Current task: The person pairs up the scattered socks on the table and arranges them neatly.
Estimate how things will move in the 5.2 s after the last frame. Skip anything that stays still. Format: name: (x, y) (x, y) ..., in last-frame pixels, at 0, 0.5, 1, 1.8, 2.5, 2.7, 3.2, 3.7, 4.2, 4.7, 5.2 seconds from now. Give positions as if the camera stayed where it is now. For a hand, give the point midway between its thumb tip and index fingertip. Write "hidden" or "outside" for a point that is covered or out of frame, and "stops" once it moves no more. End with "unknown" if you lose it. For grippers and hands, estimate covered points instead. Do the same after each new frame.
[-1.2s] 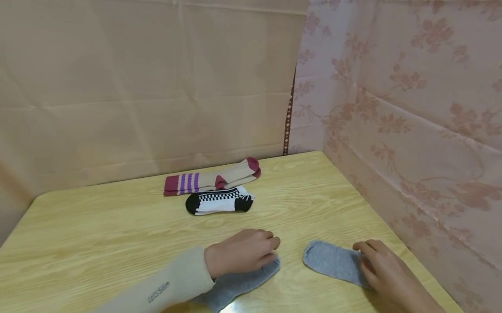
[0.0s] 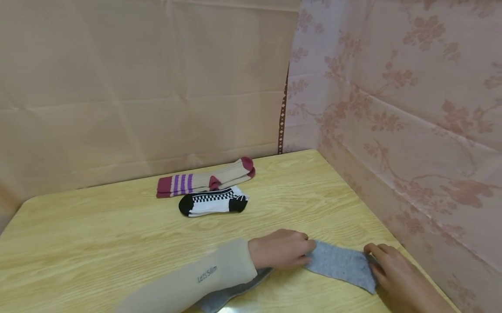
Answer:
gray ankle sock: (341, 263) (341, 264) (337, 262) (330, 258) (322, 260) (319, 259) (312, 256) (301, 253) (285, 254) (267, 256) (249, 258)
left hand: (309, 257) (308, 256) (299, 250) (285, 248) (278, 249) (275, 249) (270, 245) (259, 244) (246, 249) (231, 254) (217, 261)
right hand: (366, 261) (367, 262) (372, 266) (366, 255) (359, 256) (355, 255) (349, 254) (341, 250) (326, 249) (311, 247) (297, 245)

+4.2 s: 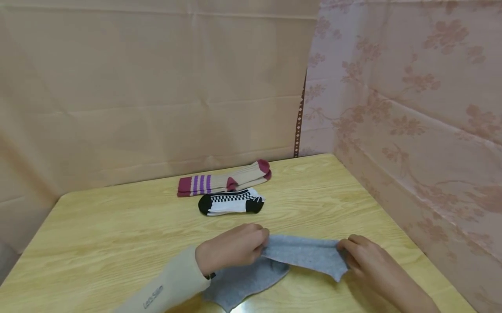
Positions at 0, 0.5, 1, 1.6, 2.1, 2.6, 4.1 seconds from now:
gray ankle sock: (304, 252) (288, 253) (273, 254) (260, 257) (249, 262) (250, 270) (246, 260)
left hand: (262, 249) (248, 252) (235, 258) (223, 266) (212, 277) (218, 291) (233, 288)
right hand: (343, 253) (328, 250) (313, 247) (299, 245) (286, 243) (284, 242) (260, 274)

